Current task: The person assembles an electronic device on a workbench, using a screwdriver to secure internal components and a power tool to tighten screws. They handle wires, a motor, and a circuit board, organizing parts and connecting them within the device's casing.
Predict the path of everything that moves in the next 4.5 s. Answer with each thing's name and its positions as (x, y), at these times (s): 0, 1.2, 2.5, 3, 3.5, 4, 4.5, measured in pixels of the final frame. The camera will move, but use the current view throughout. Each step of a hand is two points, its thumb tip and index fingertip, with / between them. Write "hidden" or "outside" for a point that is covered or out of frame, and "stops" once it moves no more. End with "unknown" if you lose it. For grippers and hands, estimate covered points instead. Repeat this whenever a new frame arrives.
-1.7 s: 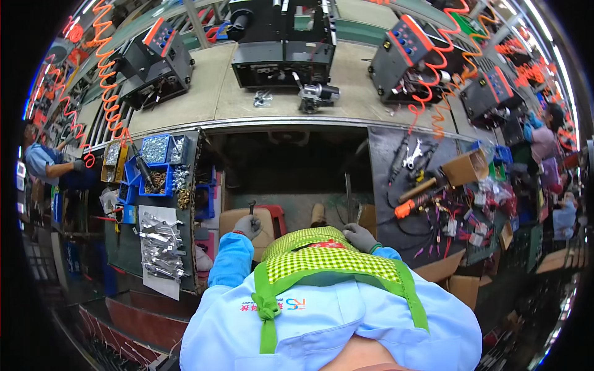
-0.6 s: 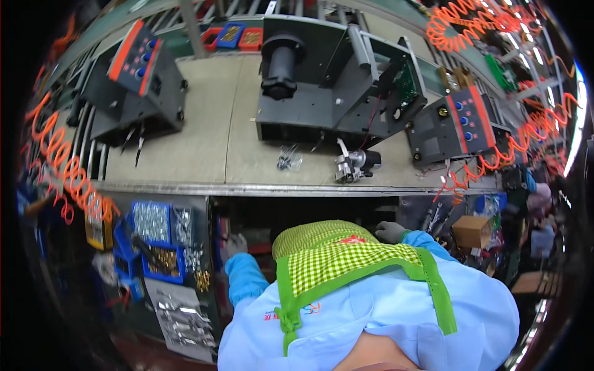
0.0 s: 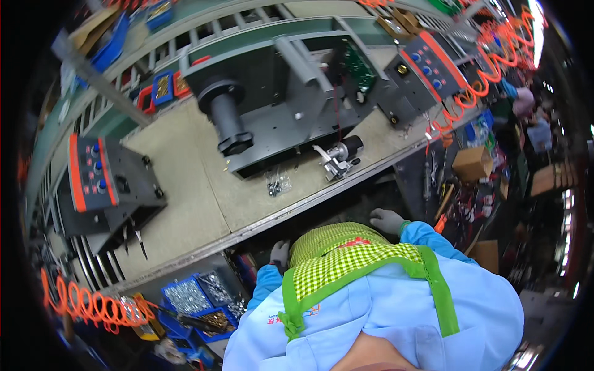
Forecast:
brass valve assembly with hose and wires: hidden (451, 211) (520, 241) (500, 261) (506, 229) (483, 222) (440, 164)
left hand: (285, 244)/(282, 241) (388, 243)/(382, 237) (418, 233)/(414, 225) (520, 229)/(528, 214) (489, 240)/(486, 235) (459, 229)/(457, 218) (377, 156)/(378, 146)
right hand: (371, 222)/(371, 216) (448, 223)/(451, 218) (516, 237)/(517, 233) (502, 263)/(504, 255) (511, 244)/(507, 222) (482, 232)/(482, 215) (444, 172)/(454, 160)

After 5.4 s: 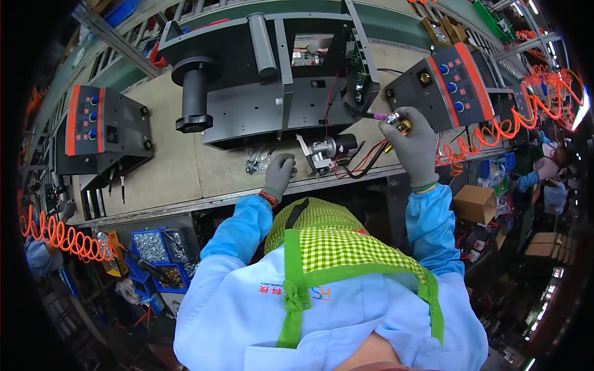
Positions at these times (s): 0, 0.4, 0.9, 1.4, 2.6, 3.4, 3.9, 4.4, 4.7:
brass valve assembly with hose and wires: (396, 121) (387, 140) (373, 126) (349, 118) (336, 112) hidden hidden hidden hidden
left hand: (294, 153)/(295, 150) (329, 136)/(325, 135) (335, 127)/(331, 128) (339, 122)/(334, 125) (296, 152)/(304, 154) (347, 113)/(328, 74) (294, 44)/(295, 48) (313, 59)/(316, 61) (296, 52)/(298, 51)
right hand: (384, 127)/(396, 117) (373, 140)/(386, 134) (369, 124)/(372, 122) (347, 134)/(346, 110) (339, 125)/(339, 111) (344, 113)/(330, 106) (342, 83)/(335, 84) (346, 79)/(339, 80) (341, 79)/(343, 83)

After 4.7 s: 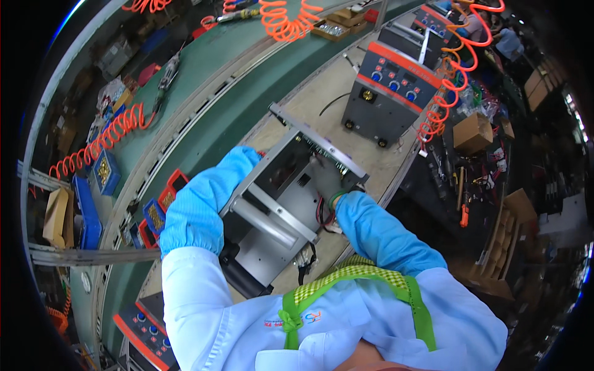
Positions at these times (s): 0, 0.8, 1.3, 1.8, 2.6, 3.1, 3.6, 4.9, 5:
left hand: (257, 162)/(257, 157) (257, 163)/(256, 165) (261, 164)/(259, 165) (267, 156)/(267, 154) (276, 152)/(277, 148) (280, 140)/(283, 134) (212, 140)/(205, 136) (347, 229)/(334, 214) (340, 213)/(319, 199)
right hand: (312, 159)/(314, 157) (314, 157)/(312, 160) (316, 159)/(313, 164) (317, 155)/(310, 161) (316, 155)/(310, 161) (322, 175)/(319, 171) (346, 221)/(344, 204) (368, 228)/(360, 218) (376, 206)/(367, 194)

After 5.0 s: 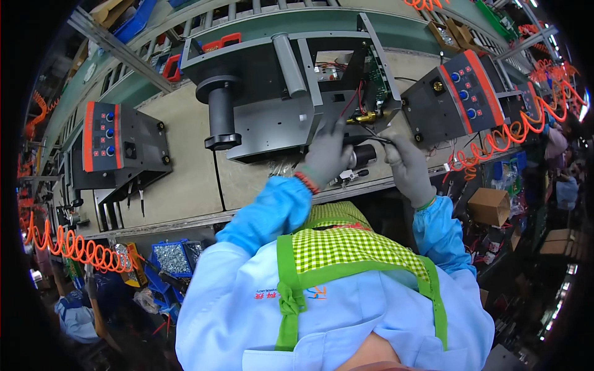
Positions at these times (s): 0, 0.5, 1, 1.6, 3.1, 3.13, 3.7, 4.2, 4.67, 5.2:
left hand: (346, 146)/(339, 120) (340, 125)/(334, 104) (342, 122)/(334, 105) (323, 177)/(323, 170) (320, 173)/(317, 171) (313, 179)/(310, 179) (335, 171)/(331, 157) (356, 119)/(358, 105) (355, 122)/(355, 110) (360, 124)/(358, 112)
right hand: (385, 152)/(384, 137) (404, 153)/(402, 139) (368, 157)/(367, 148) (350, 132)/(354, 113) (340, 103)/(343, 83) (342, 102)/(344, 83) (353, 165)/(352, 152) (345, 152)/(344, 145) (337, 141)/(338, 138) (339, 143)/(343, 138)

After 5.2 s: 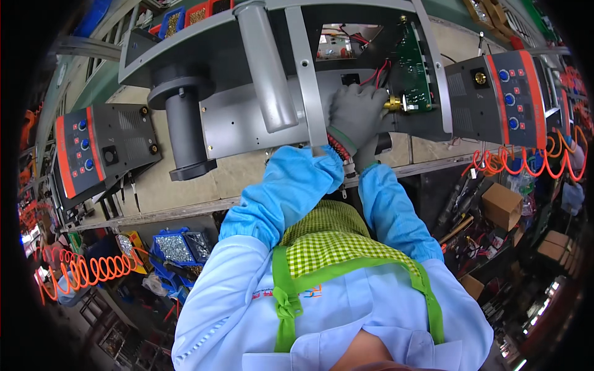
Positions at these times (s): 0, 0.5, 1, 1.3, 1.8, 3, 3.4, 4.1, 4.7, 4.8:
brass valve assembly with hose and wires: (395, 103) (398, 104) (399, 106) (401, 105) (405, 110) (407, 104) (398, 104) stops
black and silver wire feed motor: (367, 153) (367, 153) (367, 153) (367, 153) (367, 153) (367, 153) (367, 153) (367, 153) (366, 157) (370, 169)
left hand: (382, 112)/(381, 96) (387, 114)/(385, 96) (389, 116)/(388, 101) (392, 115)/(392, 102) (392, 124)/(395, 111) (404, 111)/(403, 97) (358, 169)/(357, 137) (360, 181)/(346, 164) (353, 165)/(349, 158) (359, 180)/(361, 175)
right hand: (352, 122)/(356, 114) (355, 113)/(359, 107) (357, 109)/(361, 104) (357, 109)/(362, 104) (365, 108)/(370, 104) (410, 133)/(413, 126) (404, 119)/(409, 114) (398, 177)/(398, 171) (387, 140)/(388, 131) (397, 162)/(401, 140)

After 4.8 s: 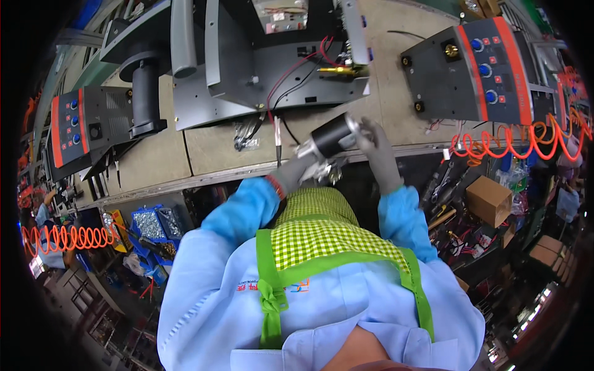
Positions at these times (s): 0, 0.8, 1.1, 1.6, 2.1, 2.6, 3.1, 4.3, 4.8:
black and silver wire feed motor: (327, 145) (329, 211) (302, 149) (277, 75) (271, 23) (254, 40) (243, 57) stops
left hand: (320, 159)/(325, 156) (103, 110)/(163, 33) outside outside outside unknown
right hand: (357, 138)/(366, 118) (348, 249)/(395, 132) (291, 206)/(360, 120) (258, 131)/(304, 55) (246, 76)/(275, 6) (247, 79)/(259, 19) (311, 93)/(304, 98) (318, 149)/(325, 142) (296, 221)/(296, 224)

